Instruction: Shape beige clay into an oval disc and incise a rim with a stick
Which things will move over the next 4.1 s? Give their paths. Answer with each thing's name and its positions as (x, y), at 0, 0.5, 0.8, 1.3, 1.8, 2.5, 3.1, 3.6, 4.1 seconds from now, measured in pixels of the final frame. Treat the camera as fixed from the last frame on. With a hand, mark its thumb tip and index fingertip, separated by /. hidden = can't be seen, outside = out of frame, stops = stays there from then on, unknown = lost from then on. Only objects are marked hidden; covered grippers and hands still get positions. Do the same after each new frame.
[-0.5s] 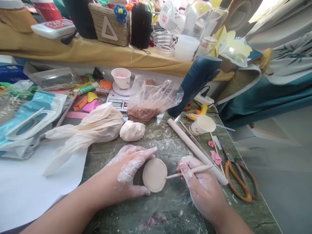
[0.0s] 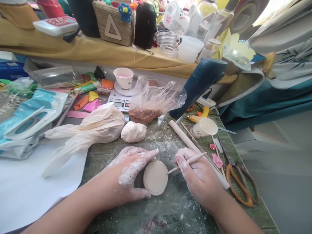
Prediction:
wooden sculpting stick: (187, 162) (181, 155) (177, 154) (176, 156) (174, 157) (177, 154) (183, 157) (189, 166) (195, 177)
right hand: (177, 156)/(178, 170) (171, 149)/(178, 164) (167, 149)/(175, 164) (166, 152)/(166, 164) (163, 152)/(163, 165) (168, 148)/(169, 161) (175, 150)/(174, 162) (178, 159)/(177, 169) (182, 170)/(180, 178)

